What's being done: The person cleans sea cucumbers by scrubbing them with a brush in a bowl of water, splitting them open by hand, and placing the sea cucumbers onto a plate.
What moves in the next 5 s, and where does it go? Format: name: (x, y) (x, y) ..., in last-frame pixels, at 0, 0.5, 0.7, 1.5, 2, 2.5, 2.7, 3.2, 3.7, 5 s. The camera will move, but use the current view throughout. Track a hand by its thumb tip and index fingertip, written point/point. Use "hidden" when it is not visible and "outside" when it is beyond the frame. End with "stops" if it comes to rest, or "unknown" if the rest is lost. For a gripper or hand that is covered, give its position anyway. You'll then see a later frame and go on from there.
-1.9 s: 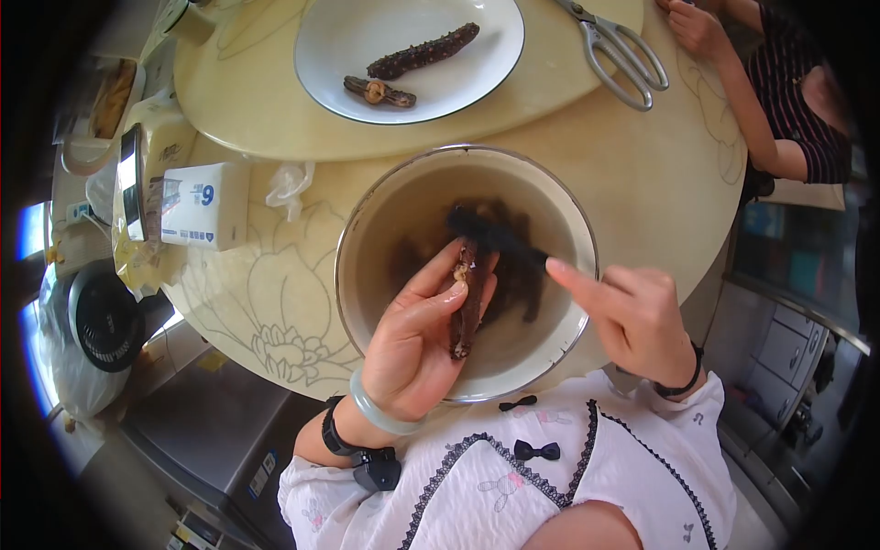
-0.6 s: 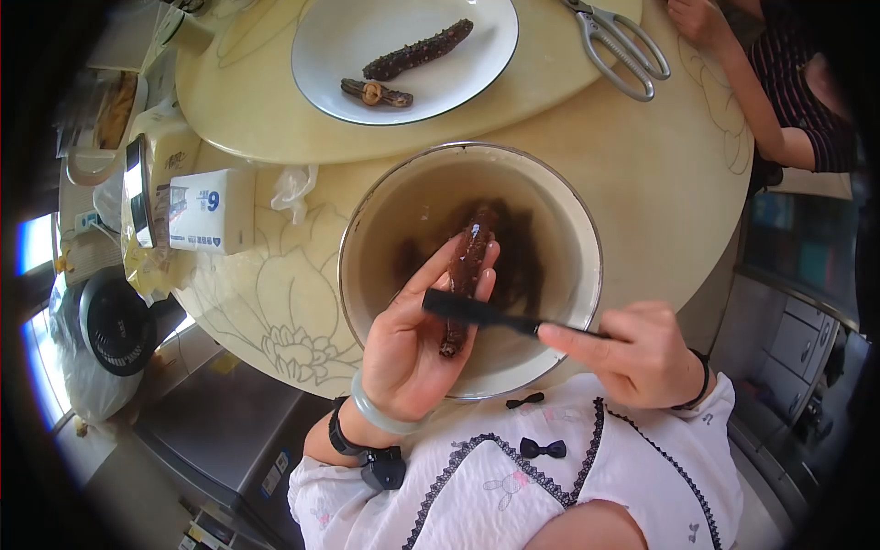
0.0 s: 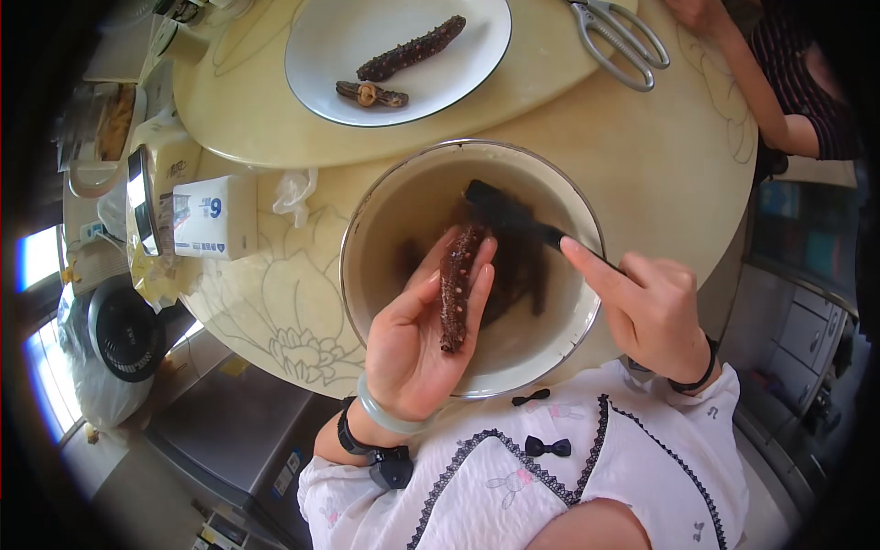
black scrubbing brush: (550, 235) (533, 275) (535, 275) (551, 235) (523, 296) (540, 257) (513, 321) (524, 296) (551, 253) (540, 261)
left hand: (429, 271)/(460, 226) (424, 265)/(458, 227) (425, 266)/(457, 229) (421, 264)/(454, 222) (426, 261)/(458, 225) (428, 268)/(463, 224) (427, 266)/(459, 224) (426, 265)/(455, 223) (427, 266)/(457, 226) (468, 284)/(452, 220)
right hand: (608, 287)/(563, 247) (603, 319)/(554, 283) (605, 317)/(556, 279) (610, 287)/(565, 242) (598, 335)/(543, 301) (611, 303)/(562, 263) (590, 335)/(539, 307) (599, 329)/(545, 294) (608, 311)/(558, 272) (600, 310)/(561, 270)

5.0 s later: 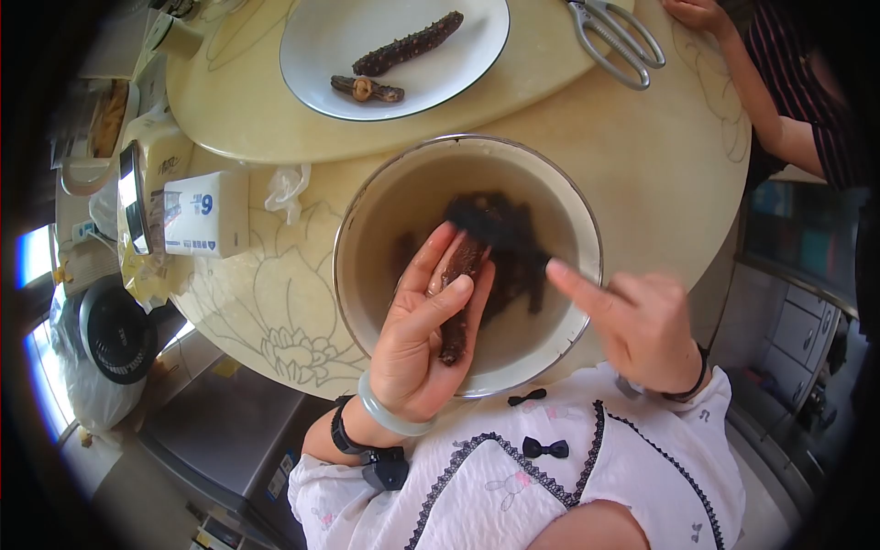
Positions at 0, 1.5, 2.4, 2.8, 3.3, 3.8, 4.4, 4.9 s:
black scrubbing brush: (536, 257) (515, 292) (531, 248) (549, 234) (543, 240) stops
left hand: (464, 280)/(447, 216) (479, 290)/(450, 219) (480, 296)/(452, 220) (475, 293)/(449, 220) (444, 267)/(462, 229) (462, 286)/(454, 222) (469, 291)/(444, 218) (472, 293)/(446, 218)
right hand: (597, 307)/(558, 266) (601, 317)/(545, 283) (588, 305)/(545, 268) (618, 281)/(572, 234) (606, 290)/(568, 242) (607, 308)/(559, 268) (608, 291)/(568, 242) (608, 297)/(562, 254)

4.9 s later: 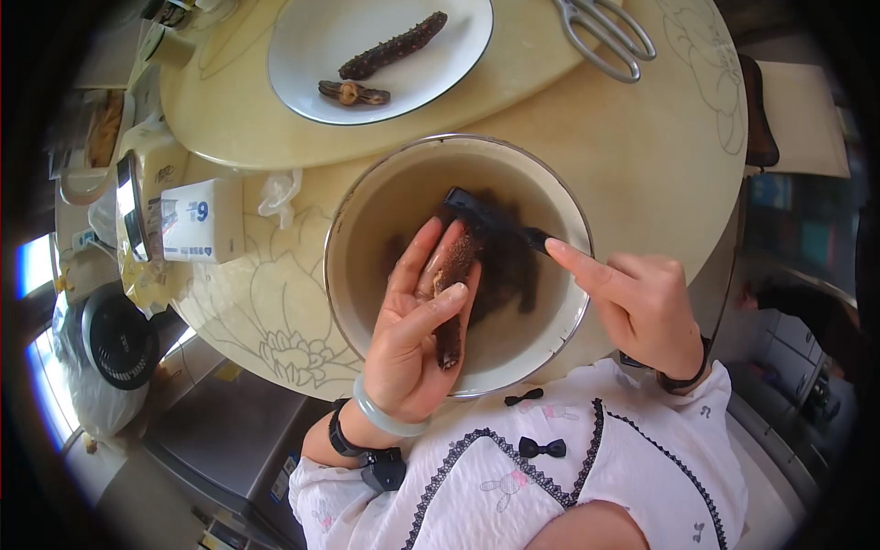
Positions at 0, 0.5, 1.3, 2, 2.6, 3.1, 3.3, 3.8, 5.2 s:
black scrubbing brush: (533, 238) (533, 243) (530, 261) (530, 265) (544, 234) (538, 240) (510, 284) (499, 307) (504, 327)
left hand: (462, 293)/(436, 218) (469, 298)/(441, 216) (473, 306)/(444, 219) (471, 292)/(456, 216) (466, 298)/(451, 220) (412, 265)/(445, 222) (408, 262)/(444, 224) (414, 265)/(454, 228) (424, 267)/(463, 224)
right hand: (601, 294)/(551, 253) (603, 300)/(549, 265) (599, 314)/(545, 283) (589, 298)/(548, 264) (602, 282)/(563, 239) (598, 304)/(554, 256) (583, 330)/(527, 297) (580, 336)/(526, 307) (585, 344)/(530, 315)

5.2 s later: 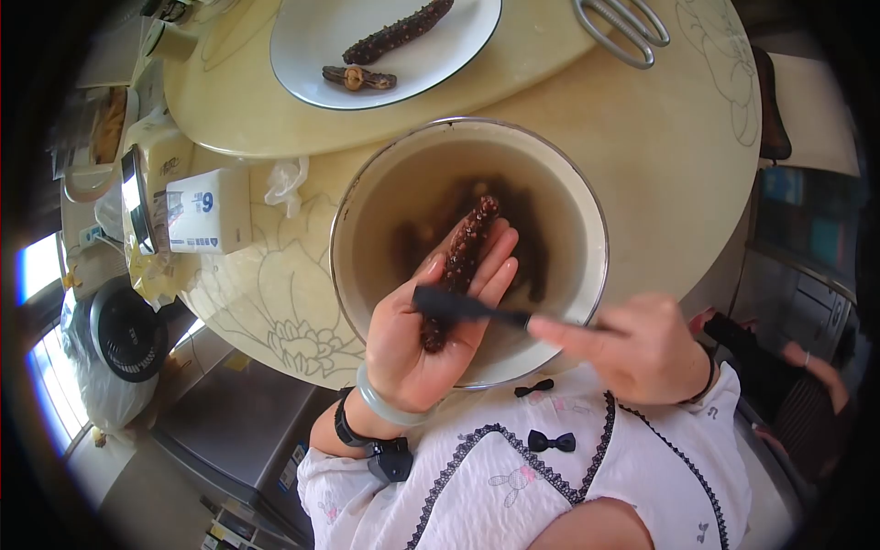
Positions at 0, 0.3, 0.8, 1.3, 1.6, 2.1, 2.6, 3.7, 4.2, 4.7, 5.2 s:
black scrubbing brush: (514, 318) (518, 311) (505, 345) (545, 237) (510, 303) (502, 349) (566, 223) (513, 291) (525, 272) (498, 346) (526, 265)
left hand: (433, 255)/(473, 211) (426, 252)/(465, 211) (425, 251)/(462, 208) (417, 251)/(444, 204) (423, 252)/(451, 208) (421, 256)/(451, 204) (420, 251)/(446, 202) (426, 252)/(443, 200) stops
right hand: (597, 337)/(541, 306) (596, 332)/(541, 304) (582, 347)/(525, 330) (614, 285)/(569, 240) (595, 338)/(536, 313) (584, 366)/(522, 350) (632, 275)/(588, 232) (597, 330)/(535, 298) (603, 316)/(551, 280) (569, 358)/(512, 348) (597, 314)/(541, 278)

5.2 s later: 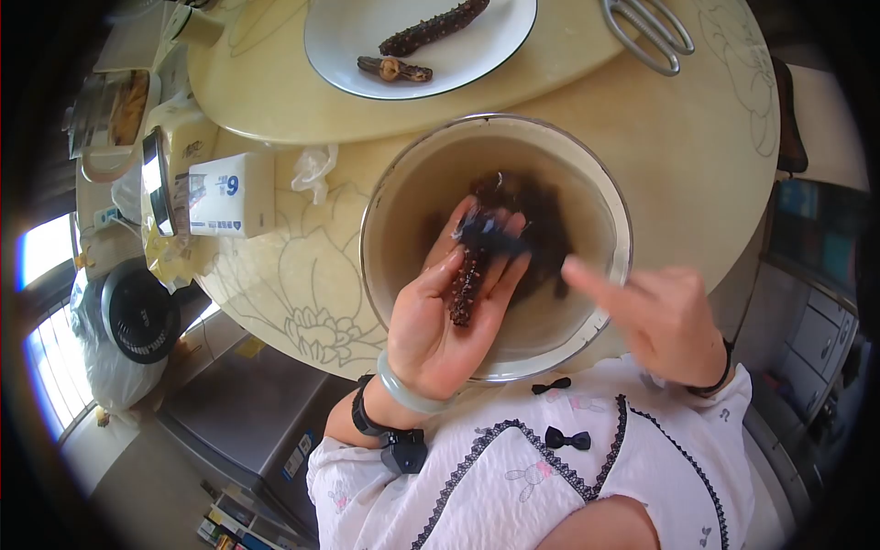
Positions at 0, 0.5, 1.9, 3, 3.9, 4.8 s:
black scrubbing brush: (551, 261) (521, 334) (555, 256) (520, 330) (516, 335) (529, 317)
left hand: (451, 249)/(468, 195) (451, 249)/(469, 198) (458, 246)/(486, 204) (450, 245)/(472, 206) (456, 244)/(484, 200) (448, 237)/(491, 203)
right hand: (617, 314)/(566, 275) (598, 353)/(545, 332) (611, 332)/(566, 286) (606, 347)/(553, 316) (595, 357)/(540, 328) (607, 340)/(556, 308)

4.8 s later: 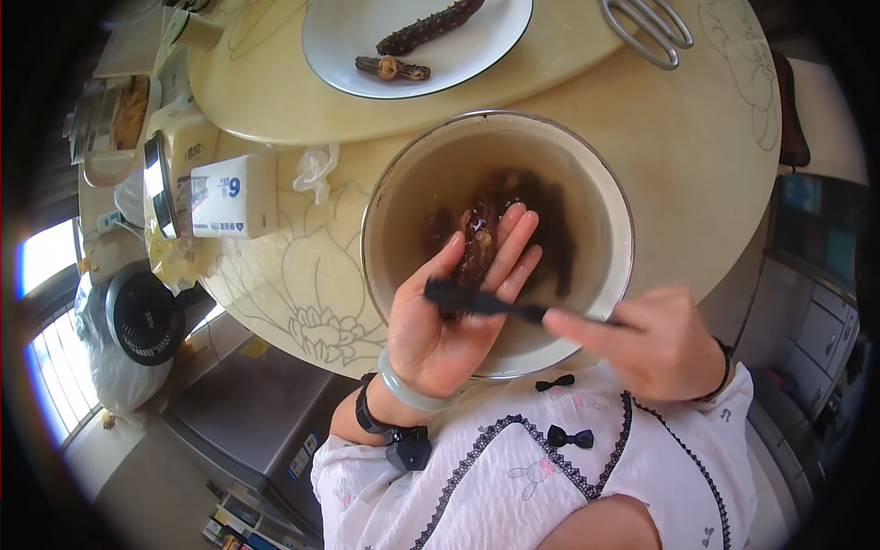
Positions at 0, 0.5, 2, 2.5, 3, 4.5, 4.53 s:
dark brown spiky sea cucumber: (477, 252) (473, 261) (473, 259) (499, 256) (495, 275) stops
black scrubbing brush: (531, 313) (540, 271) (527, 316) (585, 232) (564, 237) stops
left hand: (449, 235)/(492, 200) (451, 238)/(499, 203) (445, 241)/(494, 213) (479, 251)/(499, 201) (482, 258)/(491, 214) (469, 275)/(484, 207) (468, 276)/(484, 206)
right hand: (610, 336)/(558, 305) (613, 330)/(559, 295) (601, 353)/(548, 330) (641, 282)/(603, 237) (635, 279)/(592, 238) (637, 293)/(592, 252) (635, 296)/(588, 256)

